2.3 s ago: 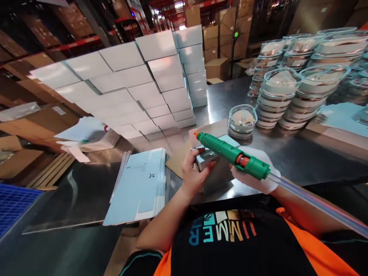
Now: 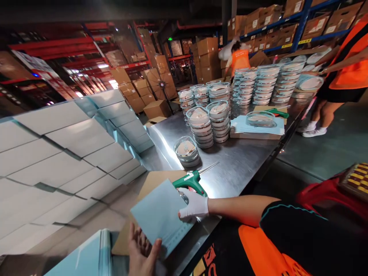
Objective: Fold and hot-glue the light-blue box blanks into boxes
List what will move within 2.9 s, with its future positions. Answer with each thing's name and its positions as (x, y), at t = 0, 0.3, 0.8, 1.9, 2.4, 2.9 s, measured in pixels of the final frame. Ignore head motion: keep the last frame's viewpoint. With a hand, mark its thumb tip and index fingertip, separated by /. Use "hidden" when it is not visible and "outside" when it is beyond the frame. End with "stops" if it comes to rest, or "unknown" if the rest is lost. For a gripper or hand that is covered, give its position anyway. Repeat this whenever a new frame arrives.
light-blue box: (162, 217) (161, 221) (157, 214) (152, 154) (150, 153) (147, 153)
left hand: (155, 233)/(131, 221) (155, 236)/(141, 228) (154, 232)/(142, 224) (142, 230)/(143, 218) (143, 229)/(148, 218) (151, 227)/(151, 222)
right hand: (176, 219)/(174, 192) (176, 225)/(173, 195) (175, 218)/(171, 191) (157, 155)/(162, 146) unknown

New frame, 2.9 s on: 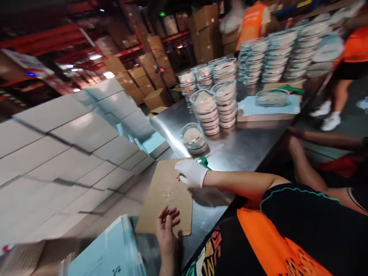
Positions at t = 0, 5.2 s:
light-blue box: (103, 251) (154, 217)
left hand: (168, 213)/(168, 208) (161, 218)/(141, 212)

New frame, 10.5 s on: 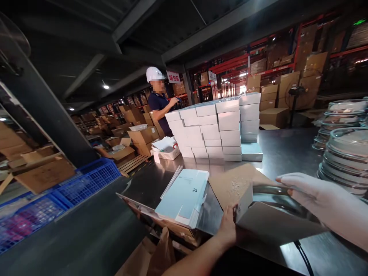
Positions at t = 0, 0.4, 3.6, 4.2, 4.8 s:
light-blue box: (273, 215) (257, 206) (251, 207) (250, 212) (258, 217)
left hand: (255, 238)/(237, 203) (250, 228)/(236, 196) (239, 206)/(234, 194) (243, 214)/(244, 204) (252, 226)/(260, 213)

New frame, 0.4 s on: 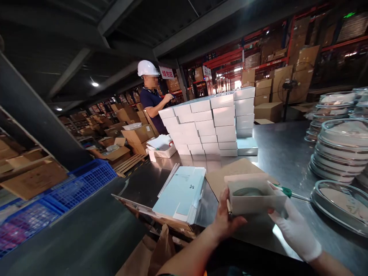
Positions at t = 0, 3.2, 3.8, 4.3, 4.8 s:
light-blue box: (253, 199) (247, 201) (246, 206) (254, 210) (251, 198)
left hand: (247, 221)/(233, 190) (236, 200)/(231, 189) (240, 208)/(240, 198) (248, 219)/(256, 206) (224, 200)/(221, 183)

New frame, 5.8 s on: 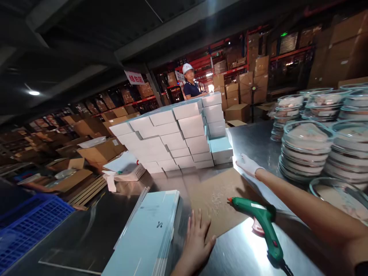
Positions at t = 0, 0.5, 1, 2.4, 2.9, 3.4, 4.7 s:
green hot glue gun: (257, 212) (262, 219) (254, 213) (261, 211) (261, 211) (261, 211) hidden
light-blue box: (145, 232) (145, 232) (145, 232) (149, 219) (218, 236) (224, 233) (201, 254)
left hand: (213, 236)/(209, 215) (213, 233)/(208, 215) (212, 232)/(208, 213) (135, 210)/(131, 212) unknown
right hand: (235, 161)/(238, 156) (255, 230)/(255, 206) (261, 214)/(256, 203) (271, 231)/(270, 228) (252, 232)/(229, 186) (241, 233)/(226, 189) unknown

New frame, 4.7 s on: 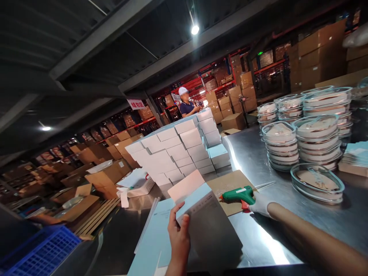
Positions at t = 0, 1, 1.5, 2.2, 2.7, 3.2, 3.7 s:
light-blue box: (206, 222) (214, 204) (214, 211) (224, 210) (221, 208) (229, 216) (206, 178)
left hand: (185, 212)/(182, 204) (214, 205)/(205, 196) (208, 204)/(200, 195) (207, 203)/(205, 195) (213, 208)/(209, 200) (222, 218)/(221, 208) (196, 198)/(178, 183)

